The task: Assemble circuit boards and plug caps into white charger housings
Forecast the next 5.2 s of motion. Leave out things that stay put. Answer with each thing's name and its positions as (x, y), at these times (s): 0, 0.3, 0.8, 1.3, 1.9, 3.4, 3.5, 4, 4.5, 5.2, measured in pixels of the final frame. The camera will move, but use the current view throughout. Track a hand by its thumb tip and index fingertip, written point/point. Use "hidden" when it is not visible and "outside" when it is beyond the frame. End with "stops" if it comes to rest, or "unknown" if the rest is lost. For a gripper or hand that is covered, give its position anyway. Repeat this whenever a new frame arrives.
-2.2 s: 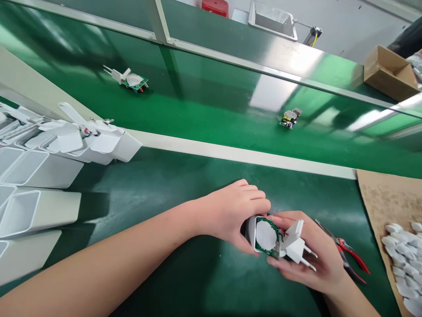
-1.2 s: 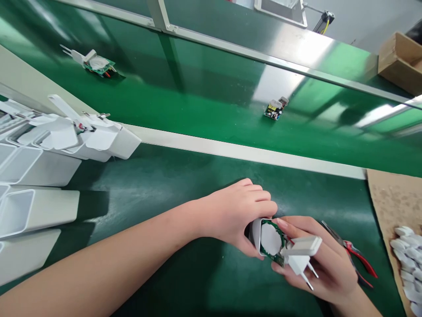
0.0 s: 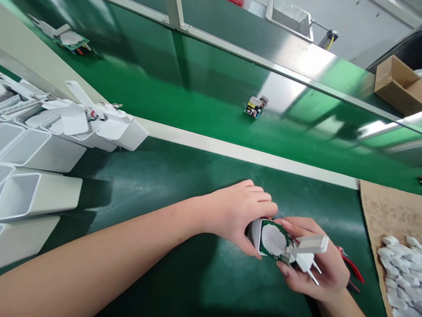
white charger housing: (257, 235) (257, 236) (257, 236) (257, 235) (260, 227) (264, 222) (264, 221) (270, 220) (269, 220) (266, 220)
circuit board with white plug cap: (289, 246) (288, 244) (289, 246) (288, 245) (299, 236) (295, 241) (295, 241) (305, 236) (306, 234) (299, 237)
left hand: (260, 262)/(260, 225) (261, 262)/(260, 224) (261, 262)/(259, 224) (261, 263)/(259, 224) (262, 251)/(274, 223) (265, 239)/(292, 216) (265, 239)/(293, 215) (274, 248)/(297, 215) (273, 251)/(293, 215) (272, 251)/(292, 214)
right hand: (282, 258)/(287, 225) (281, 258)/(286, 224) (280, 258)/(287, 225) (279, 257)/(285, 225) (290, 251)/(299, 218) (282, 250)/(304, 224) (281, 250)/(305, 223) (289, 251)/(312, 219) (293, 247)/(309, 217) (285, 249)/(305, 220)

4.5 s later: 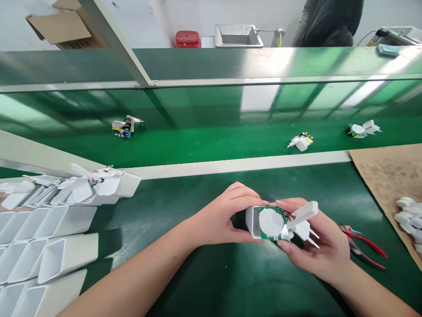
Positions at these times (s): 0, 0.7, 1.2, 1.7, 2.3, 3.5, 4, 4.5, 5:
circuit board with white plug cap: (286, 224) (280, 228) (277, 230) (276, 230) (276, 235) (260, 212) (261, 221) (265, 223) (269, 223)
left hand: (264, 249)/(273, 209) (263, 249)/(271, 209) (262, 246)/(272, 209) (263, 247)/(274, 211) (263, 245)/(275, 210) (258, 233)/(261, 210) (259, 229)/(266, 206) (259, 227)/(264, 206) (258, 224)/(263, 202)
right hand: (280, 240)/(281, 208) (276, 244)/(276, 212) (274, 243)/(274, 213) (273, 244)/(272, 214) (274, 247)/(273, 216) (263, 234)/(267, 200) (262, 245)/(268, 209) (270, 236)/(265, 231) (271, 234)/(268, 224)

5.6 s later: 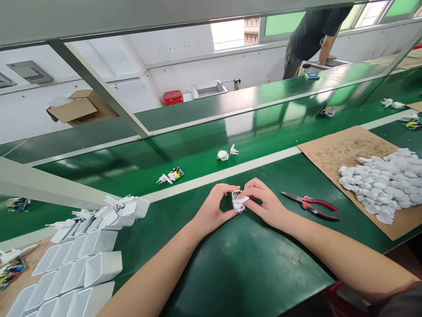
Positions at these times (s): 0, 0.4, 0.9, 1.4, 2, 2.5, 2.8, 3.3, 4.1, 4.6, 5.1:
right hand: (244, 201)/(238, 200) (250, 198)/(242, 196) (253, 202)/(243, 194) (244, 213)/(240, 193) stops

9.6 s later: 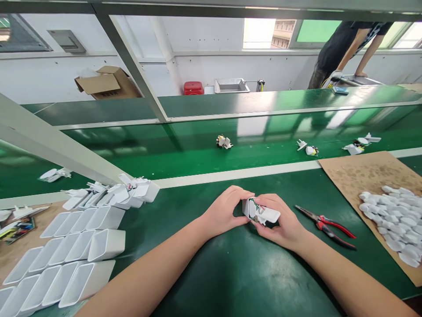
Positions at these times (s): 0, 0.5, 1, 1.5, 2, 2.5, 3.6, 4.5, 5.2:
white charger housing: (247, 208) (247, 208) (244, 196) (246, 201) (248, 202) (247, 201) (249, 206) (248, 207) (236, 195)
circuit board with white plug cap: (262, 212) (259, 211) (246, 190) (252, 200) (254, 202) (254, 203) (257, 208) (258, 208) (243, 188)
left hand: (250, 219)/(255, 198) (252, 220)/(255, 199) (250, 208)/(243, 189) (250, 212)/(249, 190) (251, 214)/(251, 191) (251, 213)/(252, 192) (251, 217)/(254, 196) (251, 217)/(256, 197) (245, 200)/(241, 186)
right hand: (257, 222)/(256, 202) (256, 221)/(253, 200) (255, 214)/(255, 191) (260, 212)/(258, 201) (259, 215)/(257, 205) (259, 215)/(257, 207) (254, 219)/(252, 200) (256, 215)/(255, 201) (268, 206)/(268, 202)

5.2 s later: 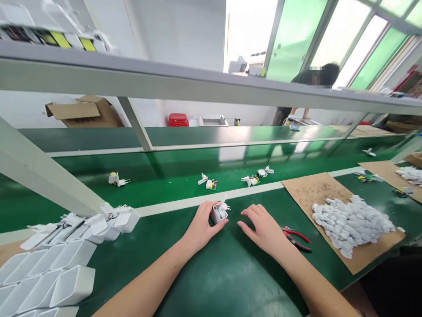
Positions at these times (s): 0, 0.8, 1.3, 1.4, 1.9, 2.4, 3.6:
red-handled pliers: (288, 233) (285, 231) (282, 229) (282, 231) (266, 249) (249, 237) (244, 234)
right hand: (243, 222)/(243, 218) (290, 237)/(289, 238) (289, 235)/(288, 239) (287, 238)/(287, 242) (268, 251)/(279, 265) (253, 249)/(261, 252) (247, 247)/(253, 251)

